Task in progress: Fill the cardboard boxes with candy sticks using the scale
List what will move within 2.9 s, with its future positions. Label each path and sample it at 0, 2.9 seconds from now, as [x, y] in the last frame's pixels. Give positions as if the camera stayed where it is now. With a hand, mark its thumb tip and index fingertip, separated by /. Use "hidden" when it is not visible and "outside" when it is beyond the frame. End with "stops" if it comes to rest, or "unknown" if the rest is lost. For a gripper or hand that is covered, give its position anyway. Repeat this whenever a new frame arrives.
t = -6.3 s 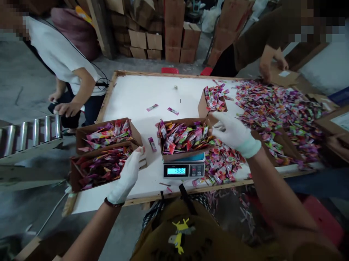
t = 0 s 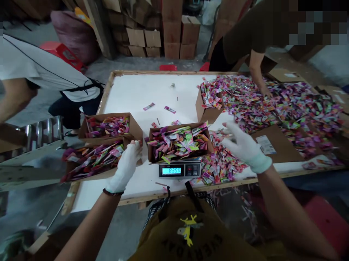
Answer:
left hand: [134, 140]/[141, 142] [136, 168]/[136, 164]
right hand: [218, 139]/[217, 128] [246, 149]/[242, 142]

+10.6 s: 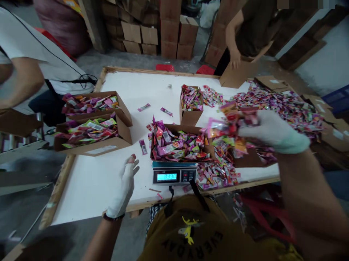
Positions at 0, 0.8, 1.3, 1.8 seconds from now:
handful of candy sticks: [232, 125] [212, 132] [226, 125] [213, 130]
left hand: [133, 159]/[134, 156] [135, 154]/[137, 152] [129, 156]/[131, 153] [136, 138]/[137, 135]
right hand: [234, 133]/[237, 129] [206, 140]/[200, 128] [216, 130]/[213, 127] [203, 138]/[200, 127]

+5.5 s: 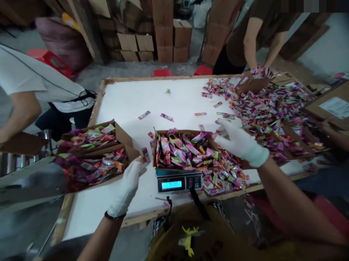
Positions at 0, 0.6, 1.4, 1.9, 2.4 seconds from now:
handful of candy sticks: hidden [187, 149] [240, 133] hidden hidden
right hand: [212, 139]/[210, 129] [180, 163]/[183, 137] [249, 122]/[251, 118] [240, 144]/[245, 131] [188, 149]/[182, 143]

